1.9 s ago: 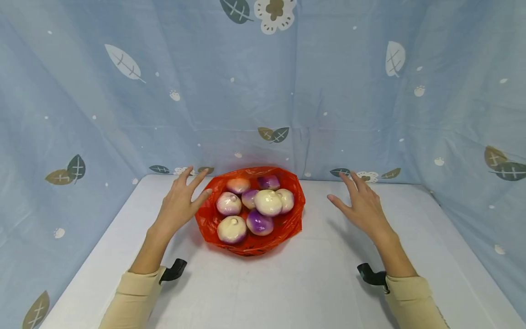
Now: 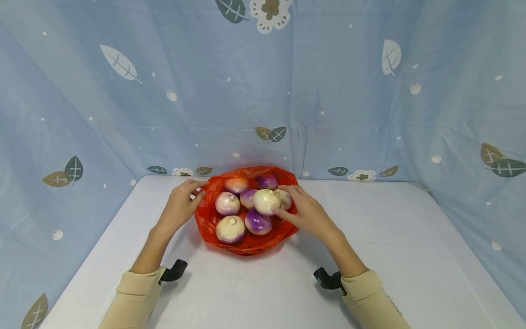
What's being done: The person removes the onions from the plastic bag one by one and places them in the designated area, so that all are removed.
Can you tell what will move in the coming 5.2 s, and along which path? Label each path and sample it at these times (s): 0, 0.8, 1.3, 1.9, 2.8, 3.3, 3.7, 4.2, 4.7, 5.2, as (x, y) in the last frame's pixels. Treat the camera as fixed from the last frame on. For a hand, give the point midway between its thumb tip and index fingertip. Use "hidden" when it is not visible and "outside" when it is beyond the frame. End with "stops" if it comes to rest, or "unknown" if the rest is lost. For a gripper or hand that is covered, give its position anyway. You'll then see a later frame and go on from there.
white and purple onion: (266, 202) (266, 202) (266, 202) (266, 202) (269, 201) (273, 200) (277, 198) (286, 191) (298, 186) (307, 184)
right hand: (275, 201) (268, 205) (267, 204) (266, 205) (269, 205) (273, 203) (276, 200) (288, 194) (299, 189) (308, 186)

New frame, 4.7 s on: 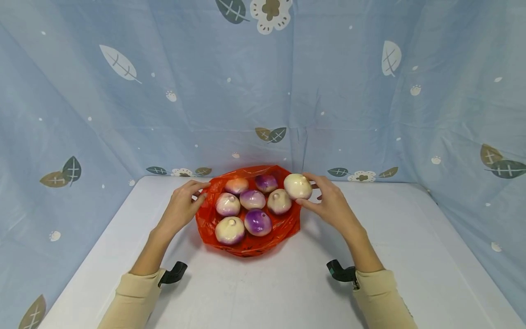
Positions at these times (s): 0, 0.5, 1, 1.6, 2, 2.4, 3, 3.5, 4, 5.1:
white and purple onion: (298, 187) (307, 184) (313, 184) (317, 188) (317, 190) (316, 193) stops
right hand: (299, 190) (308, 187) (314, 186) (317, 190) (318, 192) (317, 195) (316, 197) (315, 197) (314, 196) (309, 194)

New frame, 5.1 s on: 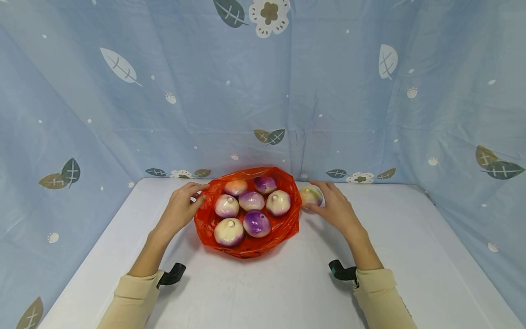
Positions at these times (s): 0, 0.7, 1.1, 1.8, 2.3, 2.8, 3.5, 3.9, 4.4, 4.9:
right hand: (308, 195) (294, 198) (289, 201) (277, 203) (274, 205) (274, 206) unknown

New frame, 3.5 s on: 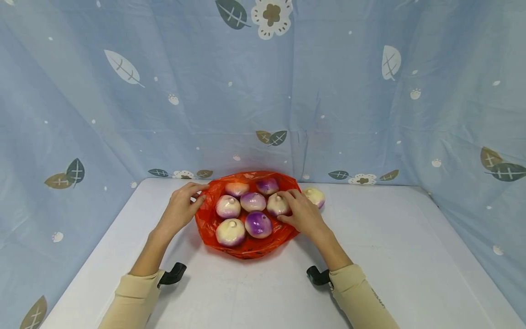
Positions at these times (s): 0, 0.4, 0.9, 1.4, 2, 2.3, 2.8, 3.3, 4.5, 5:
white and purple onion: (279, 204) (279, 205) (282, 203) (286, 201) (300, 196) (310, 192) (324, 190) (330, 190) (337, 192) (339, 196)

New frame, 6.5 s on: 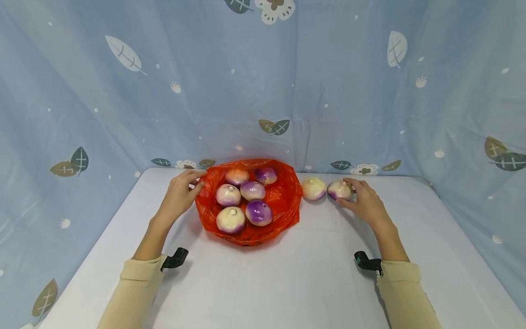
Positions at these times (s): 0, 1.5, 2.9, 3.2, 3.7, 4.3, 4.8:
right hand: (342, 192) (344, 191) (331, 186) (324, 188) (311, 192) (293, 194) (283, 196)

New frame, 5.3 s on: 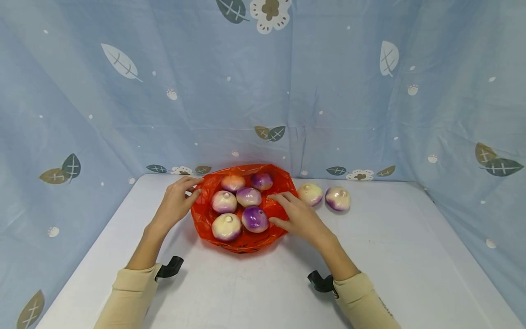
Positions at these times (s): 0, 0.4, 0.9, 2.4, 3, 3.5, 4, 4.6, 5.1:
purple onion: (255, 219) (255, 219) (255, 219) (254, 219) (255, 219) (259, 216) (272, 211) (291, 204) (304, 199)
right hand: (268, 211) (261, 215) (253, 222) (251, 223) (252, 221) (257, 219) (270, 214) (290, 207) (305, 203)

